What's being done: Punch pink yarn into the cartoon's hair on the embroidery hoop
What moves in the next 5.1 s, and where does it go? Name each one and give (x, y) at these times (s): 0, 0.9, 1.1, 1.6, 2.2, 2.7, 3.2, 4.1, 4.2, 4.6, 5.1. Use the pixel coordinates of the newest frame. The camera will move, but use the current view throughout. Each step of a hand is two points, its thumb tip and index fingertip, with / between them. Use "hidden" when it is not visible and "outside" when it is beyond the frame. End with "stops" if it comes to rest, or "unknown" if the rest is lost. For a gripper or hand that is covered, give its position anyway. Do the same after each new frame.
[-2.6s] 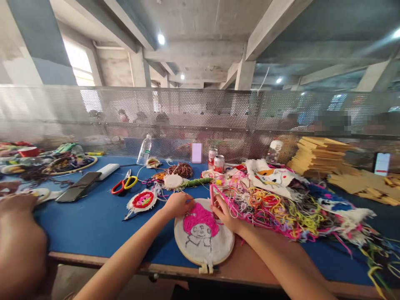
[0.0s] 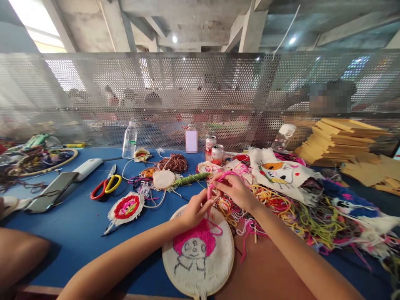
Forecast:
pink punch needle: (209, 198) (210, 199) (210, 199) (209, 199) (209, 199) (209, 200) (217, 205) (233, 217) (234, 217) (233, 219) (227, 235)
pink yarn strand: (226, 173) (230, 167) (231, 166) (231, 165) (232, 166) (220, 191) (228, 197) (248, 216) (249, 217) (247, 218) (240, 227)
left hand: (214, 199)/(212, 203) (214, 200)/(210, 207) (214, 200)/(211, 206) (213, 200)/(210, 206) (213, 200)/(210, 206) (214, 200)/(213, 207) (202, 201)/(194, 203) (199, 208)/(192, 203) stops
right hand: (213, 183)/(210, 183) (219, 173)/(216, 173) (221, 172)/(218, 173) (221, 171)/(220, 174) (221, 171)/(219, 173) (221, 219)/(223, 217) (213, 210)/(212, 213) (223, 221)/(217, 216) (224, 222)/(217, 216) (223, 222)/(216, 217) (217, 230)/(208, 227)

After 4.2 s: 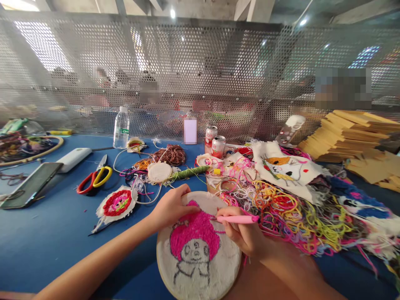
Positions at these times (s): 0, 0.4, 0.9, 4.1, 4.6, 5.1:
pink punch needle: (238, 219) (236, 221) (229, 239) hidden (229, 238) (224, 243)
pink yarn strand: (255, 219) (253, 221) (243, 230) hidden (247, 232) (241, 237)
right hand: (225, 223)/(219, 217) (225, 223)/(217, 219) (217, 231)/(208, 230) unknown

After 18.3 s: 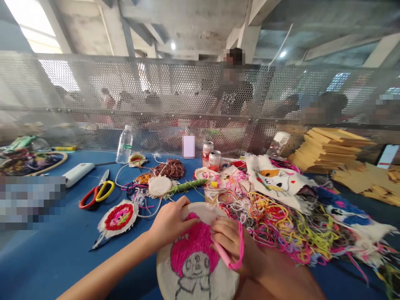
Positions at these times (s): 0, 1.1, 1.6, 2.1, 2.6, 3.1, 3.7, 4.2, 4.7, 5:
embroidery hoop with cartoon fabric: (198, 258) (196, 261) (197, 260) (198, 259) (197, 260) (196, 267) (195, 254) (195, 259) stops
pink punch needle: hidden (219, 239) (217, 242) (216, 241) (213, 251) (215, 246) (223, 250) (221, 240) (222, 239) (217, 242)
pink yarn strand: hidden (232, 231) (233, 235) (232, 234) (231, 244) (231, 238) (246, 246) (242, 240) (242, 239) (238, 241)
left hand: (198, 218)/(189, 212) (183, 217)/(191, 213) (181, 214)/(192, 221) (182, 212)/(193, 218) (180, 206)/(202, 217) (183, 207)/(202, 218) (153, 200)/(165, 207) (178, 214)/(186, 220) (178, 215)/(191, 217) (184, 211)/(189, 220)

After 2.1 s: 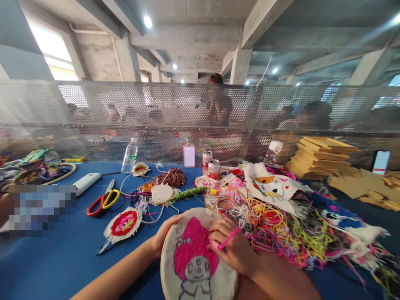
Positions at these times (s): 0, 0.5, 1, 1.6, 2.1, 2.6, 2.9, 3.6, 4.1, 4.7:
pink punch needle: (216, 244) (214, 253) (215, 248) (223, 252) (220, 242) (221, 241) (217, 245) (215, 253) stops
pink yarn strand: (231, 238) (230, 247) (230, 241) (244, 248) (240, 241) (240, 241) (236, 244) (235, 249) stops
left hand: (184, 216)/(194, 222) (182, 210)/(202, 221) (185, 211)/(203, 221) (158, 205)/(169, 211) (181, 219)/(188, 224) (181, 220)/(192, 222) (186, 216)/(191, 225) (203, 259)/(214, 246) (201, 256)/(211, 247) (199, 255)/(210, 246)
right hand: (211, 243)/(208, 243) (211, 245)/(207, 246) (208, 250)/(208, 250) (210, 240)/(206, 238) (210, 243)/(207, 242) (211, 242)/(209, 243) (208, 243)/(208, 240) (212, 242)/(209, 246) (211, 243)/(208, 247) (209, 246)/(206, 248)

